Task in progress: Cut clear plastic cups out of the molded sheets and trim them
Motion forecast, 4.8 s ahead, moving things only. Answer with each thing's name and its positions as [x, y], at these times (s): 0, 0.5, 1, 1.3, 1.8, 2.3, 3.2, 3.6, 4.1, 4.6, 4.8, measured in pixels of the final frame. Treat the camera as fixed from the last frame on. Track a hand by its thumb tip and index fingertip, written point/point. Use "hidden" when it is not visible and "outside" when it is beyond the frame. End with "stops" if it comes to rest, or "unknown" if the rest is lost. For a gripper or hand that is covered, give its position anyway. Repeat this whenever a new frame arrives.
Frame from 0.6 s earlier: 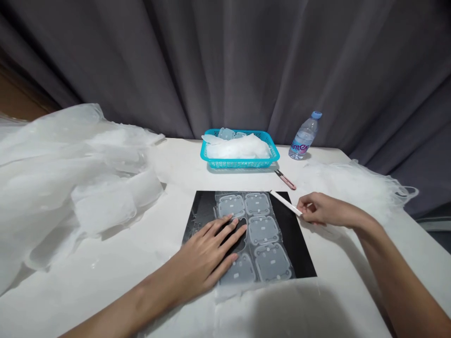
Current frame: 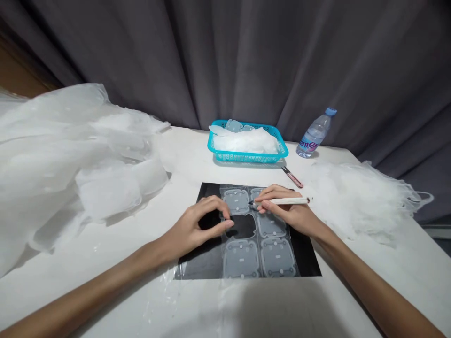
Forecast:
white craft knife: [282, 201] [271, 221] [273, 207] [271, 211] [267, 218] [266, 230] [271, 222] [268, 226] [270, 244] [265, 238] [264, 241]
left hand: [231, 225]/[230, 223] [237, 258]/[241, 198] [229, 231]/[241, 203] [229, 241]/[237, 221] [231, 245]/[238, 219] [232, 242]/[236, 216] [227, 236]/[236, 217] [226, 237]/[237, 214] [227, 236]/[236, 216] [231, 213]/[224, 221] [239, 211]/[235, 218]
right hand: [264, 205]/[257, 205] [248, 202]/[237, 210] [252, 181]/[242, 193] [243, 201]/[245, 206] [243, 217]/[242, 217] [243, 223]/[236, 222] [248, 219]/[245, 219] [245, 221]/[240, 221] [246, 222]/[241, 222] [244, 217]/[237, 209] [246, 219]/[236, 209]

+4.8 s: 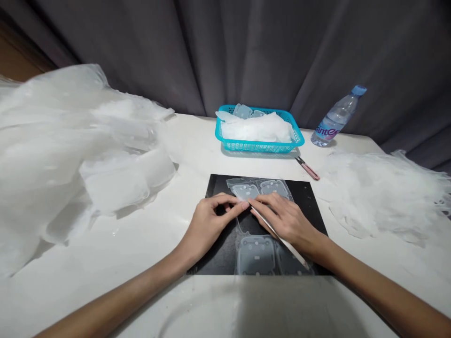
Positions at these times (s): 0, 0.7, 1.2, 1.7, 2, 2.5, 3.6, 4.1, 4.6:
white craft knife: [279, 237] [305, 202] [322, 217] [277, 194] [295, 188] [300, 198] [299, 205] [298, 207] [287, 204]
clear molded plastic sheet: [273, 238] [270, 232] [271, 232] [268, 232] [270, 233] [273, 232] [275, 232] [274, 230] [274, 225]
clear square plastic cup: [245, 192] [258, 186] [246, 195] [244, 192] [254, 190] [251, 188] [251, 190] [252, 190] [255, 195]
clear square plastic cup: [275, 190] [275, 190] [275, 190] [269, 189] [281, 187] [285, 191] [282, 195] [282, 195] [277, 190]
left hand: [251, 205]/[246, 211] [247, 206]/[239, 215] [246, 191]/[248, 198] [247, 189]/[249, 188] [264, 193]/[257, 185] [262, 193]/[257, 179] [264, 200]/[256, 187] [265, 201]/[257, 187] [267, 208]/[261, 195]
right hand: [257, 213]/[248, 202] [276, 183]/[269, 182] [284, 196]/[261, 197] [261, 183]/[256, 174] [272, 178]/[272, 184] [270, 208]/[273, 189] [268, 204]/[271, 203] [268, 206]/[273, 203] [271, 196]/[270, 194]

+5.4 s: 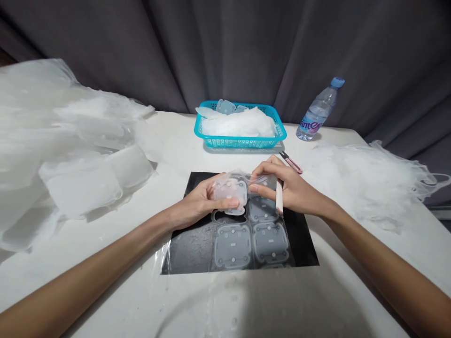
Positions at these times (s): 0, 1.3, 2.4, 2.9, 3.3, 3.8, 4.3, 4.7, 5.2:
white craft knife: [279, 195] [290, 192] [288, 195] [283, 202] [294, 167] [294, 187] [296, 173] [283, 186] [269, 189]
clear square plastic cup: [230, 194] [227, 177] stops
clear square plastic cup: [262, 184] [253, 179] [253, 179] [253, 179] [265, 164] [247, 183] [250, 183] [246, 177] [244, 184]
left hand: [241, 205]/[239, 190] [254, 215]/[257, 199] [255, 217]/[259, 199] [254, 216]/[258, 199] [254, 216]/[257, 198] [247, 179]/[243, 206] [249, 181]/[247, 186] [247, 182]/[242, 182] [252, 188]/[249, 182]
right hand: [250, 189]/[252, 185] [263, 195]/[261, 195] [266, 194]/[265, 197] [262, 198]/[253, 194] [275, 151]/[269, 155] [258, 197]/[254, 200] [275, 158]/[264, 161] [260, 186]/[260, 188] [261, 186]/[261, 190]

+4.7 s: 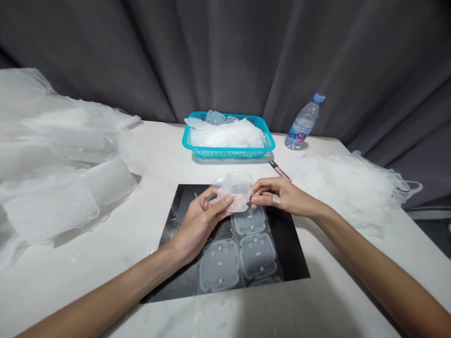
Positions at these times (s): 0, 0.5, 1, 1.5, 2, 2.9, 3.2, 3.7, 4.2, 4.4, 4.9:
white craft knife: [273, 199] [260, 202] [262, 191] [261, 192] [257, 205] [254, 205] [266, 198] [269, 197] [279, 198] [276, 204] [259, 189]
clear square plastic cup: [220, 186] [220, 186] [220, 186] [220, 186] [220, 186] [232, 197] [232, 195] [230, 200] stops
clear square plastic cup: [236, 192] [235, 198] [241, 216] [248, 224] [249, 226] [255, 226] [251, 225] [251, 222] [249, 214] [242, 219] [240, 224]
left hand: [237, 197]/[233, 196] [242, 203]/[240, 195] [243, 217]/[244, 215] [246, 218]/[246, 212] [246, 220]/[242, 216] [243, 249]/[256, 237] [245, 232]/[254, 222] [243, 228]/[248, 221] [237, 222]/[240, 216] [243, 225]/[240, 212] [231, 225]/[235, 221]
right hand: [250, 200]/[251, 201] [252, 198]/[252, 202] [244, 188]/[244, 194] [240, 205]/[246, 209] [244, 213]/[251, 215] [254, 203]/[256, 206] [254, 204]/[256, 208] [254, 206]/[257, 201] [260, 211]/[256, 194] [258, 211]/[253, 195] [267, 190]/[256, 182]

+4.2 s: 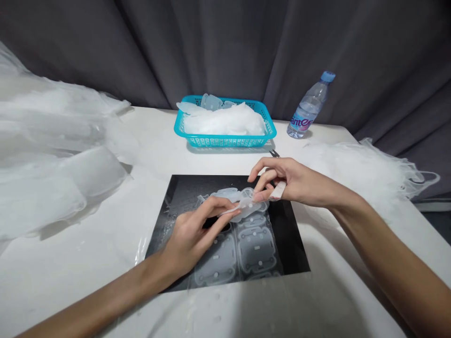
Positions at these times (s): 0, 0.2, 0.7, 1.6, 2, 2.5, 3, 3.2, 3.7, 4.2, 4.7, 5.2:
white craft knife: [278, 191] [275, 197] [257, 181] [269, 217] [268, 200] [270, 216] [268, 226] [270, 229] [270, 214] [254, 103] [273, 250] [272, 245]
clear molded plastic sheet: [235, 229] [236, 232] [235, 232] [232, 240] stops
clear square plastic cup: [244, 207] [237, 213] [235, 218] [231, 204] [234, 200] [234, 210] [231, 217] [231, 215] [237, 208] hidden hidden hidden
left hand: [232, 216]/[235, 210] [238, 219]/[235, 205] [226, 218]/[230, 214] [215, 210]/[215, 206] [223, 213]/[216, 204] [224, 219]/[212, 208] [224, 222]/[215, 213] [223, 220]/[216, 212] [227, 218]/[216, 207] [212, 202]/[237, 211] [242, 249]/[249, 215] [245, 263]/[248, 207]
right hand: [256, 204]/[252, 185] [255, 205]/[249, 187] [265, 181]/[253, 173] [245, 201]/[245, 199] [247, 187]/[247, 187] [242, 208]/[227, 195] [235, 220]/[231, 217] [236, 221]/[235, 217] [242, 213]/[248, 212] [251, 93]/[251, 104] [249, 220]/[246, 200] [241, 224]/[249, 193]

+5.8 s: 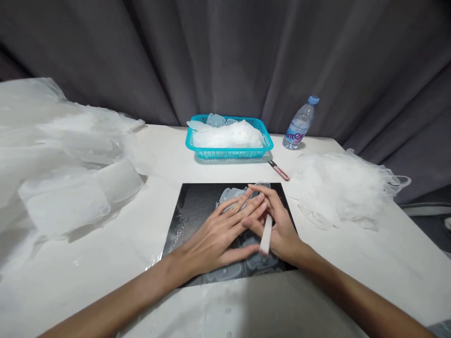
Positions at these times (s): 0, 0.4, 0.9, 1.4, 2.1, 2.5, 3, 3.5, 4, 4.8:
white craft knife: [266, 233] [297, 200] [301, 223] [299, 232] [292, 231] [298, 233] [288, 239] [301, 201] [322, 221] [274, 245]
clear molded plastic sheet: [243, 241] [243, 241] [243, 230] [247, 237] stops
clear square plastic cup: [231, 196] [231, 196] [220, 185] [226, 193] stops
clear square plastic cup: [253, 213] [253, 213] [253, 213] [253, 213] [253, 213] [253, 213] [253, 213] [256, 195] [246, 219] [243, 223]
left hand: [259, 247]/[270, 205] [246, 217]/[251, 209] [217, 188]/[231, 179] [253, 233]/[257, 214] [257, 241]/[258, 214] [257, 241]/[257, 211] [257, 240]/[252, 205] [255, 239]/[243, 188] [253, 209]/[256, 222] [255, 216]/[255, 221]
right hand: [246, 216]/[251, 189] [289, 179]/[277, 184] [266, 223]/[264, 224] [267, 232]/[263, 230] [263, 230]/[261, 233] [269, 232]/[266, 232] [261, 233]/[253, 225] [267, 190]/[261, 191] [283, 207]/[263, 217] [259, 224]/[263, 230]

